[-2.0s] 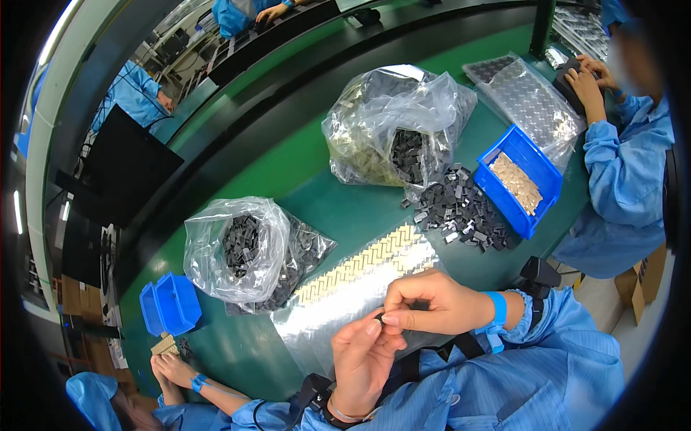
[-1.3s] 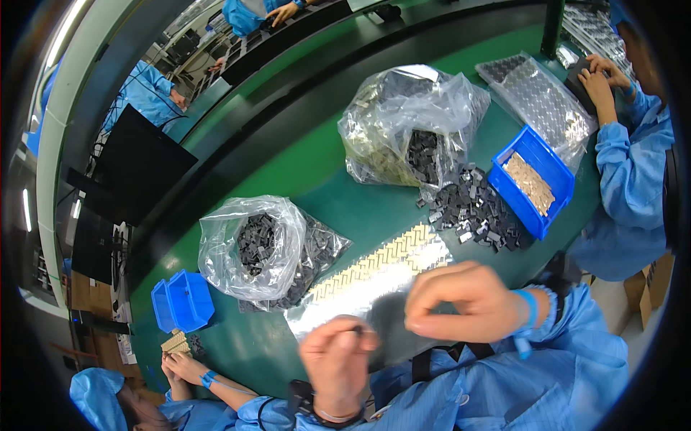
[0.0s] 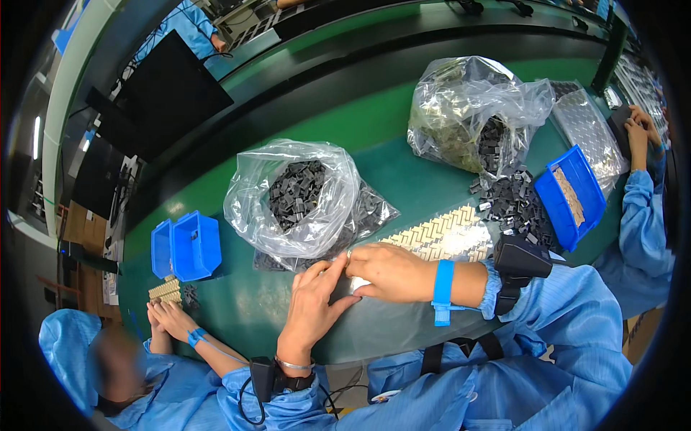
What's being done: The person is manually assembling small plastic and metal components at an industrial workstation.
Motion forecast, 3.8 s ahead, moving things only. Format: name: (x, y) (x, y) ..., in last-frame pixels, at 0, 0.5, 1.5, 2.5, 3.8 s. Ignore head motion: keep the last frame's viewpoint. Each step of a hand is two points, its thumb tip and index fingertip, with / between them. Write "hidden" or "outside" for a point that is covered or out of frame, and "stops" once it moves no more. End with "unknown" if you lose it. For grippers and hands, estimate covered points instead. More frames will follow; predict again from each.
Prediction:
left hand: (353, 299)/(343, 254) (355, 296)/(343, 243) (360, 293)/(357, 257) (412, 324)/(426, 315) (420, 330)/(425, 324)
right hand: (361, 293)/(352, 273) (361, 285)/(359, 274) (444, 258)/(447, 253) (436, 334)/(434, 325) (440, 333)/(441, 318)

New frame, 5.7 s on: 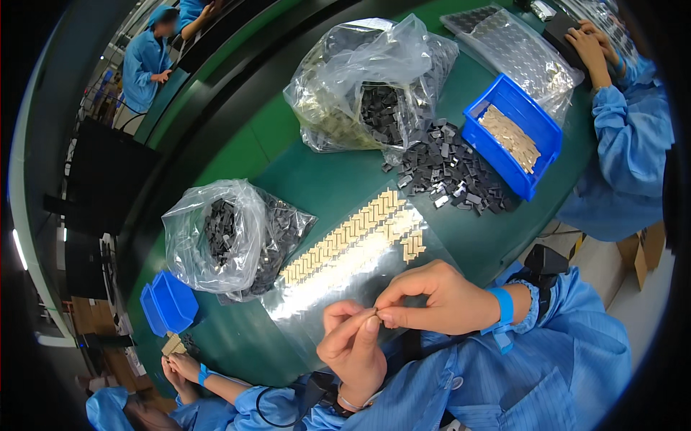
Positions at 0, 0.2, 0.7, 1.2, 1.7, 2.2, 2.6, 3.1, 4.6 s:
thin adhesive-backed metal piece: (376, 311) (384, 308) (342, 316) (410, 321) (408, 320) (410, 308) (448, 239) (461, 228) (387, 299)
beige backing paper scrap: (381, 318) (390, 313) (527, 115) hidden hidden hidden hidden hidden hidden
left hand: (376, 321)/(373, 309) (376, 316)/(384, 303) (339, 323)/(338, 315) (393, 333)/(407, 325) (391, 328)/(405, 327) (396, 318)/(399, 312) (389, 197)/(377, 180) (395, 177)/(392, 170) (390, 329)/(387, 296)
right hand: (387, 319)/(379, 310) (397, 313)/(390, 305) (537, 122)/(535, 117) (538, 112)/(541, 110) (453, 274)/(451, 260) (421, 308)/(424, 300) (460, 245)/(461, 237) (470, 235)/(470, 227) (401, 326)/(381, 295)

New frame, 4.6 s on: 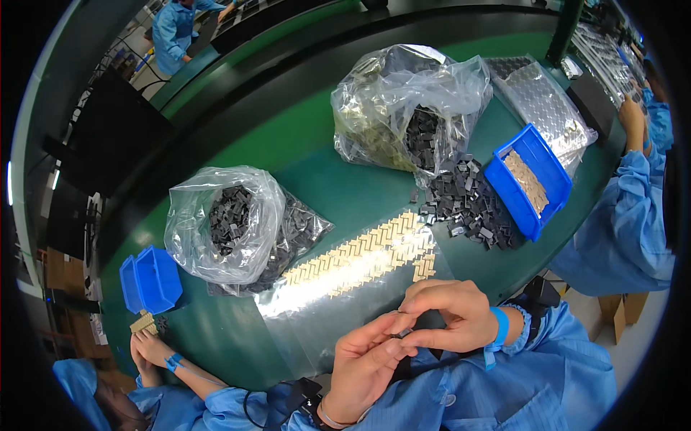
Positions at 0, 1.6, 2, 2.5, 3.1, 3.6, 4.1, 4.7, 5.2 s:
thin adhesive-backed metal piece: (402, 312) (381, 303) (382, 307) (382, 306) (378, 310) hidden hidden hidden hidden
small black plastic cover: (395, 337) (381, 314) (383, 313) (382, 313) (378, 314) (380, 327) (387, 323) (395, 319) (385, 313)
left hand: (391, 345)/(393, 312) (378, 326)/(373, 309) (380, 326)/(375, 308) (379, 325)/(375, 308) (376, 328)/(370, 314) (383, 337)/(366, 312) (386, 334)/(375, 302) (374, 327)/(388, 315) (372, 326)/(379, 308)
right hand: (409, 341)/(399, 308) (393, 308)/(391, 306) (392, 310)/(394, 307) (390, 311)/(394, 307) (386, 315)/(392, 305) (393, 329)/(389, 327) (386, 334)/(399, 329) (395, 333)/(406, 314) (405, 319)/(399, 310)

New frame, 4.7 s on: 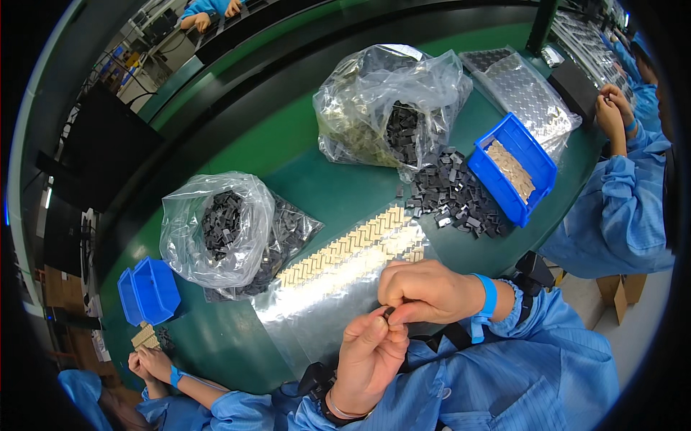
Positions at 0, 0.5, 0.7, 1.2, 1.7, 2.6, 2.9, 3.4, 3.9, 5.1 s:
small black plastic cover: (389, 312) (379, 308) (380, 306) (355, 310) hidden hidden hidden hidden hidden hidden
thin adhesive-backed metal piece: hidden hidden hidden hidden hidden hidden hidden hidden (412, 329) (393, 308)
left hand: (369, 322)/(382, 309) (368, 321)/(372, 303) (369, 317)/(373, 300) (328, 334)/(328, 328) (283, 299)/(268, 268) (402, 286)/(399, 244) (402, 285)/(398, 247) (408, 295)/(403, 262) (402, 339)/(417, 339) (389, 319)/(402, 313)
right hand: (390, 326)/(399, 307) (398, 312)/(392, 303) (391, 305)/(390, 307) (395, 337)/(407, 323) (386, 288)/(385, 279) (415, 280)/(410, 264) (414, 275)/(415, 266) (433, 266)/(433, 259) (427, 339)/(425, 331) (418, 307)/(406, 299)

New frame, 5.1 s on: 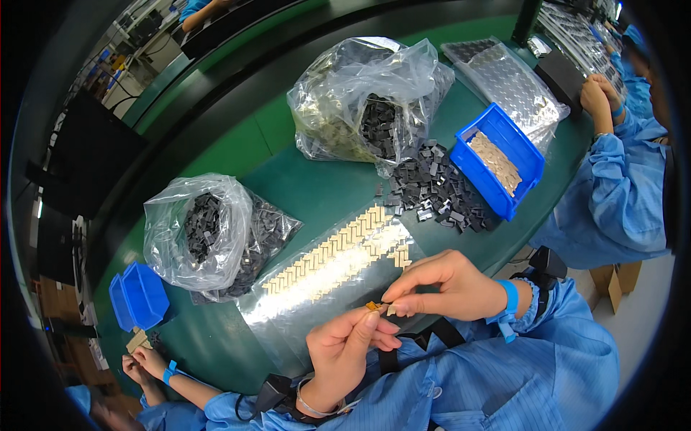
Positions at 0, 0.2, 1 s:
beige backing paper scrap: (391, 309) (386, 312) (375, 319)
left hand: (371, 318)/(385, 312) (372, 317)/(387, 311) (367, 317)/(362, 304)
right hand: (400, 306)/(387, 298) (394, 312)/(384, 300) (383, 317)/(372, 312)

